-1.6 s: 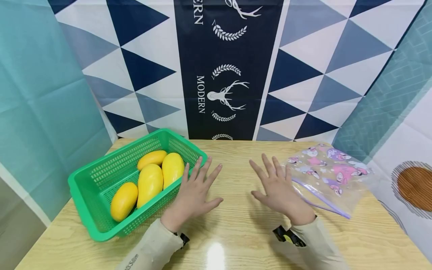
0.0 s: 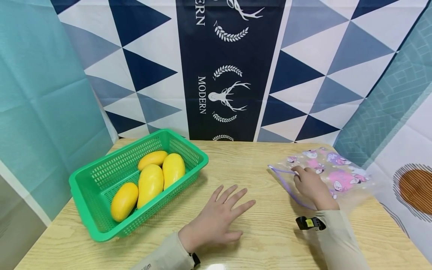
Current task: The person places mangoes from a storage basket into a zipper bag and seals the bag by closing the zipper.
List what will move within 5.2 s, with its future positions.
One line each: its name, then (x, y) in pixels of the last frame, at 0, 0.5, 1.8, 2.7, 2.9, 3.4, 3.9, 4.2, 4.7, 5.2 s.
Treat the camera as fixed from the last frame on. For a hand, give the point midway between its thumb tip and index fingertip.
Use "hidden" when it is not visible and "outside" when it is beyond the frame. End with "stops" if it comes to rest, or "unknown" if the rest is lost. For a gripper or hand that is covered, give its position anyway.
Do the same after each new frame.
clear zipper bag with purple zip and cartoon print: (324, 178) (292, 180) (259, 193) (258, 192) (258, 191) (261, 191) (259, 193) stops
left hand: (256, 217) (245, 200) (240, 207) (224, 199) (222, 198) (228, 200) (233, 203) (235, 203) (233, 200) (226, 203)
right hand: (301, 172) (284, 164) (268, 171) (279, 169) (280, 169) (279, 168) (273, 169) stops

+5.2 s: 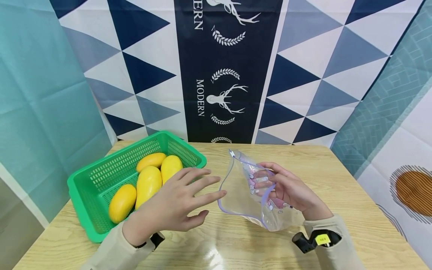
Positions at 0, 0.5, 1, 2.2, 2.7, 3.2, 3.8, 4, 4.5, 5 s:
left hand: (223, 203) (202, 184) (189, 171) (164, 159) (158, 158) (159, 162) (160, 158) stops

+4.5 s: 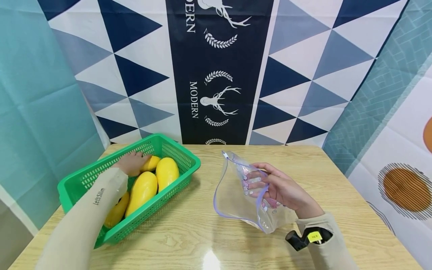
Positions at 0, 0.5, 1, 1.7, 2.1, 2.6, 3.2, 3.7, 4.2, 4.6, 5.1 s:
small orange-yellow mango: (149, 163) (150, 162) (151, 161) (150, 160) (148, 160) (148, 155) (153, 152) (162, 151) (166, 152) (168, 153) (172, 155)
left hand: (153, 160) (155, 160) (157, 158) (156, 158) (153, 157) (153, 153) (156, 149) (163, 149) (168, 150) (170, 151) (172, 153)

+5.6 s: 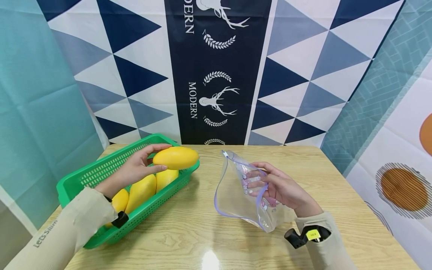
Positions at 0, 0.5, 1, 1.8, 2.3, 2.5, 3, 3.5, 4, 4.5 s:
small orange-yellow mango: (176, 158) (186, 163) (195, 170) (215, 184) (225, 191) (229, 194) (228, 194) (223, 195) (226, 198) (231, 203)
left hand: (175, 156) (185, 162) (193, 169) (213, 181) (223, 187) (227, 189) (228, 190) (225, 192) (230, 197) (237, 206)

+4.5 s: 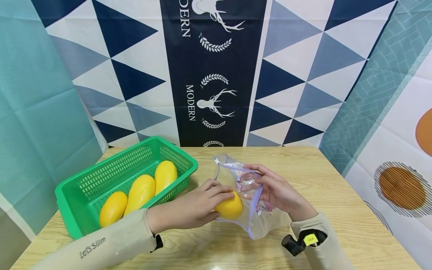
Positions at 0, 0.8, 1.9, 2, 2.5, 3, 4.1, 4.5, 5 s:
small orange-yellow mango: (228, 204) (255, 211) stops
left hand: (235, 207) (239, 208) (217, 193) (214, 190) (200, 174) (188, 161) (174, 158) (171, 163) (173, 165)

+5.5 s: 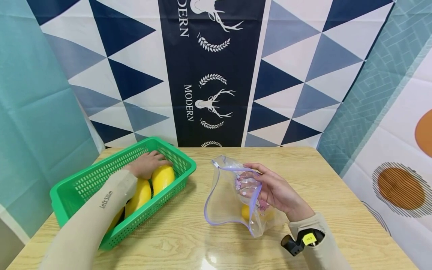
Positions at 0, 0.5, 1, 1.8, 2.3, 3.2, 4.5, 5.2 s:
large yellow mango: (163, 178) (159, 176) (158, 174) (157, 174) (157, 175) (157, 173) (159, 163) (156, 161)
left hand: (169, 167) (161, 169) (162, 170) (162, 167) (163, 169) (160, 167) (156, 157) (152, 157)

